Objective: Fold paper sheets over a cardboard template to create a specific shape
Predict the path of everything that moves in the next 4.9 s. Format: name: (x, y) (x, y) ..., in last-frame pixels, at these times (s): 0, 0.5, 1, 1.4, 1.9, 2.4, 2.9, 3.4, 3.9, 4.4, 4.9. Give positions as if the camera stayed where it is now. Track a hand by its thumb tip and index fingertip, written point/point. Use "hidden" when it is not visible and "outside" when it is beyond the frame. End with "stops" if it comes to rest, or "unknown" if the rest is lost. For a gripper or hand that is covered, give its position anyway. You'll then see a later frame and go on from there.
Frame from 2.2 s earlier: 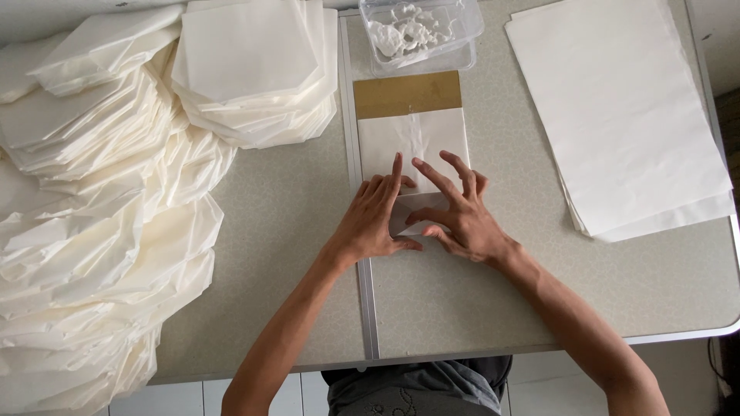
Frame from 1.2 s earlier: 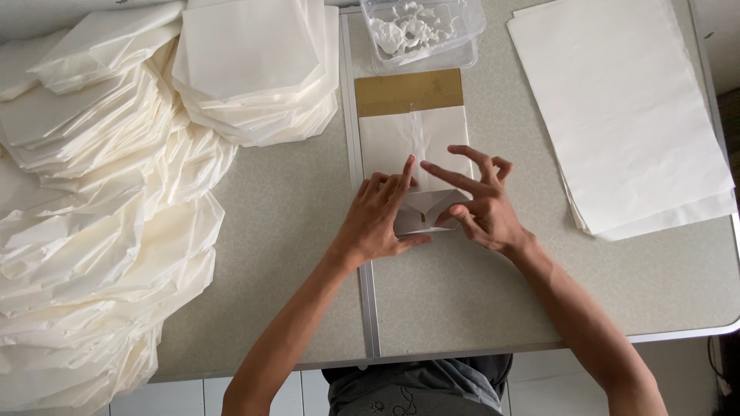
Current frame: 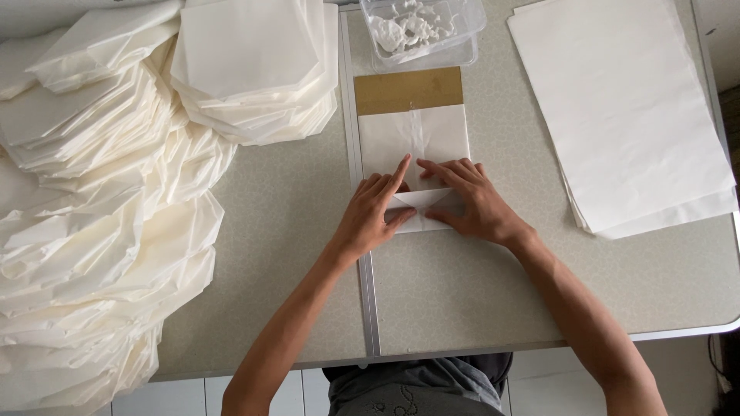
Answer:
left hand: (414, 212)/(408, 159) (415, 231)/(417, 166) (416, 211)/(412, 164) (415, 212)/(418, 169) (416, 211)/(419, 195) (411, 204)/(410, 206) (408, 198)/(412, 199) (406, 198)/(410, 201) (412, 201)/(414, 201) (412, 198)/(417, 200) (410, 202)/(417, 185)
right hand: (424, 218)/(420, 163) (422, 231)/(421, 162) (421, 214)/(421, 162) (426, 213)/(421, 165) (429, 212)/(435, 145) (435, 204)/(444, 144) (437, 199)/(435, 155) (432, 205)/(428, 159) (424, 205)/(431, 158) (427, 210)/(435, 152) (432, 206)/(432, 153)

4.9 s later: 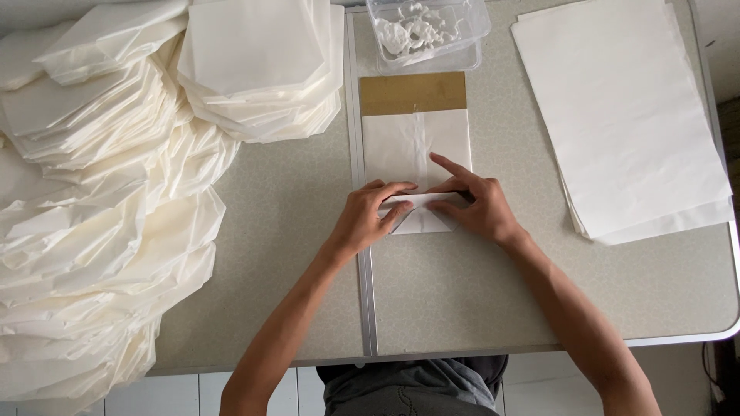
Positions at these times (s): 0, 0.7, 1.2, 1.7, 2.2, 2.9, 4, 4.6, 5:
left hand: (411, 202)/(418, 186) (407, 220)/(417, 181) (407, 216)/(410, 182) (397, 216)/(407, 180) (370, 215)/(399, 192) (381, 222)/(401, 203) (416, 213)/(408, 207) stops
right hand: (432, 207)/(434, 154) (432, 224)/(430, 155) (436, 222)/(434, 149) (433, 216)/(432, 149) (462, 209)/(442, 150) (470, 213)/(440, 162) (424, 212)/(430, 159) (423, 213)/(432, 161) (416, 218)/(426, 159)

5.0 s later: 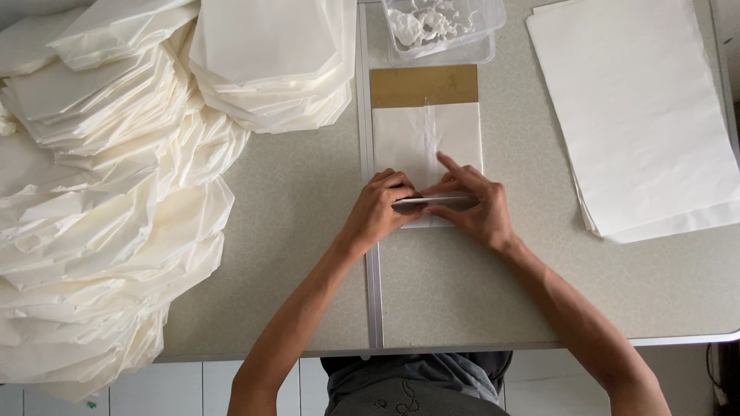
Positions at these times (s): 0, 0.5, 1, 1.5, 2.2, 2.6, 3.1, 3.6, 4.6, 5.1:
left hand: (426, 210)/(420, 202) (426, 211)/(416, 205) (425, 210)/(416, 205) (429, 205)/(428, 195) (412, 190)/(428, 187) (419, 196)/(422, 194) (419, 198)/(423, 192) (421, 202)/(420, 200) (433, 220)/(424, 168) (431, 206)/(416, 168)
right hand: (426, 211)/(438, 152) (427, 206)/(431, 170) (430, 204)/(437, 164) (437, 206)/(441, 160) (468, 193)/(448, 153) (470, 196)/(459, 157) (480, 206)/(464, 168) (487, 203)/(465, 167) (427, 223)/(439, 147) (428, 204)/(444, 139)

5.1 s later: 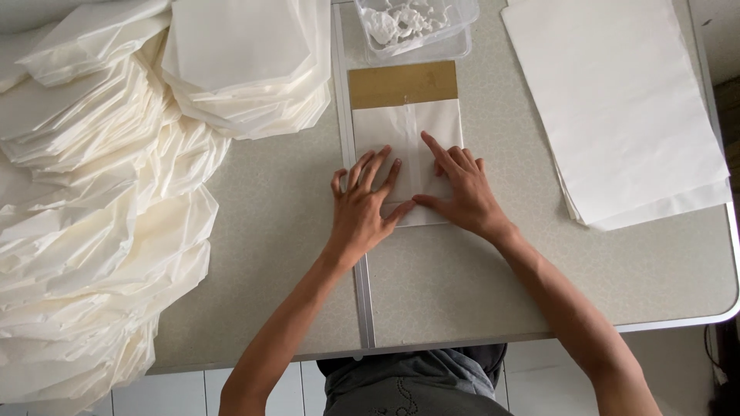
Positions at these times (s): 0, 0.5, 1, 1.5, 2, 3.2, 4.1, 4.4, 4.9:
folded white paper bag: (408, 163) (410, 163) (408, 164) (410, 161) (419, 161) (423, 148) (430, 153) (461, 144) (521, 119)
brown cardboard template: (404, 84) (404, 84) (404, 84) (404, 84) (404, 88) (334, 166) (339, 167) (350, 161) (375, 148)
left hand: (416, 203)/(399, 166) (376, 203)/(389, 178) (404, 233)/(383, 164) (402, 227)/(404, 213) (407, 235)/(414, 232) (337, 158)/(334, 176) (344, 164)/(339, 177) (331, 157)/(329, 169) (328, 156)/(322, 153)
right hand: (413, 201)/(425, 136) (459, 197)/(443, 137) (425, 231)/(422, 149) (433, 219)/(423, 164) (431, 219)/(419, 213) (487, 140)/(493, 98) (498, 132)/(523, 94) (536, 124)/(563, 94) (582, 104)/(650, 73)

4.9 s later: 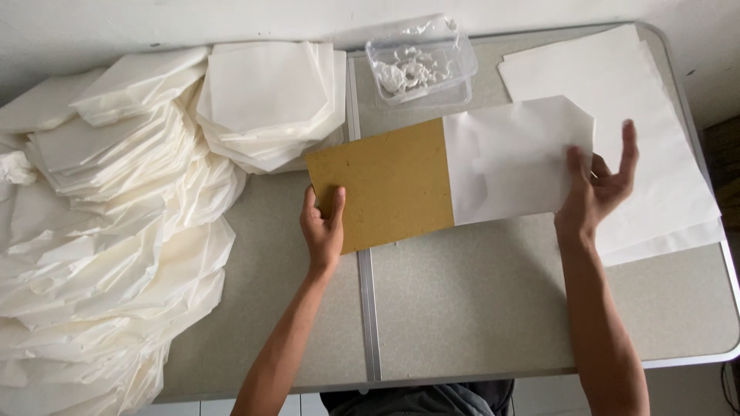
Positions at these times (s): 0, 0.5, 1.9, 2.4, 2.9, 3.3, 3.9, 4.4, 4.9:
folded white paper bag: (518, 161) (475, 139) (393, 170) (397, 168) (393, 177) stops
brown cardboard template: (384, 185) (403, 193) (450, 186) stops
left hand: (340, 192)/(334, 189) (374, 202)/(327, 164) (417, 215)/(419, 211) (420, 217)/(425, 217) (422, 221)/(425, 223) (424, 223)/(426, 224) (412, 216)/(426, 221) (424, 223)/(427, 223) (424, 222)/(428, 222)
right hand: (572, 149)/(631, 123) (479, 201)/(477, 190) (441, 210)/(453, 167) (441, 219)/(442, 166) (438, 221)/(437, 172) (442, 202)/(453, 151) (445, 143)/(461, 97) (448, 158)/(458, 115) (440, 224)/(443, 184)

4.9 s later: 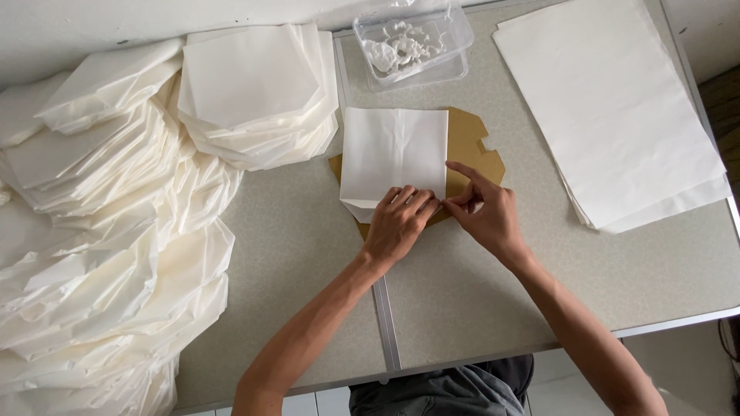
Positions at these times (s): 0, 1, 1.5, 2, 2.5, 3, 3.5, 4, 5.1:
right hand: (448, 206)/(448, 164) (452, 125)/(459, 91) (450, 115)/(457, 85) (442, 183)/(443, 155) (445, 201)/(449, 173) (450, 158)/(454, 135) (453, 123)/(454, 103) (456, 115)/(453, 99) (449, 172)/(461, 132)

